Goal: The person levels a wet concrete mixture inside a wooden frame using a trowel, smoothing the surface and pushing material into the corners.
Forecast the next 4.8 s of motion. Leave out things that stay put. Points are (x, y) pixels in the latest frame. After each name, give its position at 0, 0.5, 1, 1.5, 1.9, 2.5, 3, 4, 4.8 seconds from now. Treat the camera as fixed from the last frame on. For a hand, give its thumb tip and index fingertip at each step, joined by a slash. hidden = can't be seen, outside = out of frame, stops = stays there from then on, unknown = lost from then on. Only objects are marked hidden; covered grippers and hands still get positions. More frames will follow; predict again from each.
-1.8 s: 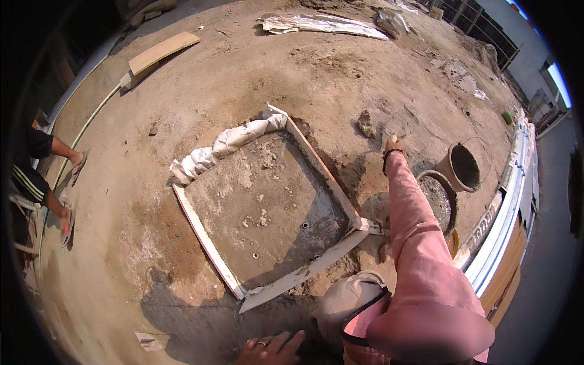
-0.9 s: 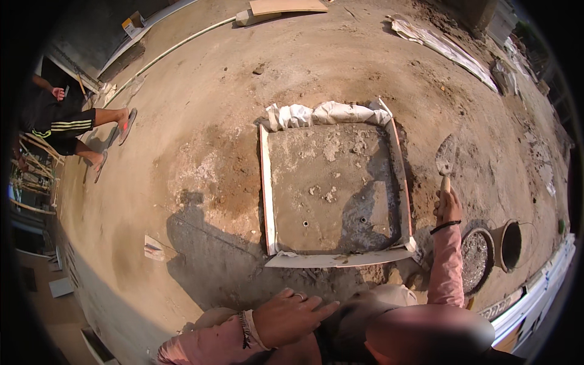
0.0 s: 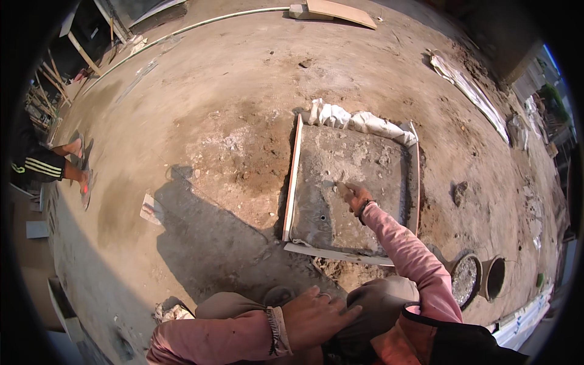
metal trowel with wooden handle: (339, 186) (324, 214) (325, 224) (452, 189) (447, 216) (471, 196) (378, 218) (341, 233) (336, 214)
left hand: (335, 321)/(358, 307) (334, 326)/(356, 311) (329, 325)/(351, 311) (329, 328)/(360, 310) (337, 309)/(362, 288) (336, 301)/(356, 286) (338, 323)/(361, 308) (334, 333)/(357, 317) (333, 335)/(357, 318)
right hand: (339, 190)/(343, 186) (340, 220)/(341, 215) (348, 236)/(341, 227) (442, 210)/(449, 207) (451, 229)/(452, 232) (463, 210)/(463, 207) (398, 243)/(394, 233) (369, 242)/(365, 235) (359, 225)/(354, 219)

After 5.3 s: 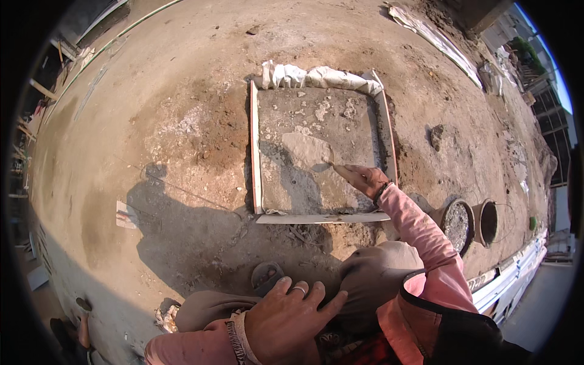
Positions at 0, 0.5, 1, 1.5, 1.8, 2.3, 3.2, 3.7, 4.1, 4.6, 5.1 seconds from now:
metal trowel with wooden handle: (317, 155) (451, 172) (448, 138) (457, 132) (400, 158) (299, 195) (293, 182) (379, 135) (452, 169) (437, 123) (451, 111)
left hand: (315, 319)/(340, 293) (312, 297)/(340, 271) (300, 268)/(316, 243) (327, 285)/(344, 259) (320, 302)/(342, 280) (321, 316)/(342, 288) (314, 329)/(335, 300) (306, 323)/(335, 299) (312, 292)/(339, 268) (321, 265)/(337, 239) (325, 267)/(340, 241)
right hand: (351, 180)/(345, 167) (441, 176)/(443, 178) (448, 145)/(444, 147) (454, 147)/(454, 144) (426, 185)/(420, 175) (332, 198)/(325, 188) (316, 185)/(316, 181) (391, 166)/(395, 156) (442, 172)/(445, 175) (438, 131)/(434, 137) (455, 135)/(454, 129)

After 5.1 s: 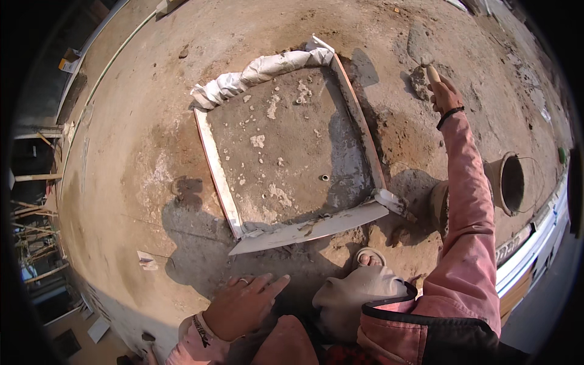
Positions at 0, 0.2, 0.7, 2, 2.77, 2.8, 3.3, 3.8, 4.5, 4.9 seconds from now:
metal trowel with wooden handle: (422, 53) (371, 102) (323, 192) (431, 107) (413, 61) (414, 65) (421, 110) (406, 80) (384, 122) (365, 167)
left hand: (270, 307)/(281, 279) (267, 320)/(283, 297) (259, 350)/(277, 332) (257, 327)/(276, 307) (258, 297)/(275, 273) (258, 295)/(276, 271) (262, 298)/(281, 273) (266, 303)/(281, 275) (268, 316)/(283, 293) (263, 333)/(283, 317)
right hand: (436, 82)/(434, 75) (410, 133)/(402, 121) (351, 200)/(354, 190) (421, 119)/(426, 115) (401, 74)/(403, 74) (407, 77)/(409, 77) (410, 114)/(420, 118) (393, 86)/(398, 88) (396, 165)/(397, 147) (380, 203)/(384, 182)

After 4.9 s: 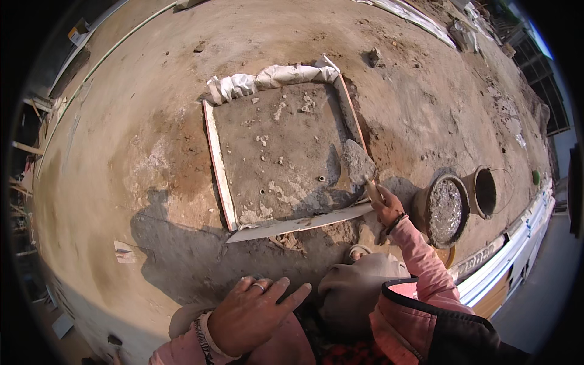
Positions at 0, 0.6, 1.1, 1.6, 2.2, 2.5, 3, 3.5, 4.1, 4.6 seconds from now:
metal trowel with wooden handle: (362, 171) (364, 138) (387, 124) (422, 142) (378, 131) (330, 117) (316, 128) (293, 138) (405, 125) (510, 224)
left hand: (280, 308)/(304, 287) (278, 316)/(304, 295) (281, 298)/(302, 273) (279, 292)/(296, 266) (280, 303)/(300, 278) (280, 304)/(301, 278) (280, 309)/(302, 284) (281, 305)/(303, 280) (286, 274)/(304, 254) (344, 339)/(343, 322)
right hand: (374, 202)/(377, 186) (376, 166)/(375, 151) (394, 146)/(391, 140) (420, 148)/(418, 147) (386, 158)/(388, 148) (341, 133)/(340, 130) (338, 148)/(331, 142) (320, 155)/(314, 148) (398, 145)/(396, 147) (509, 265)/(504, 261)

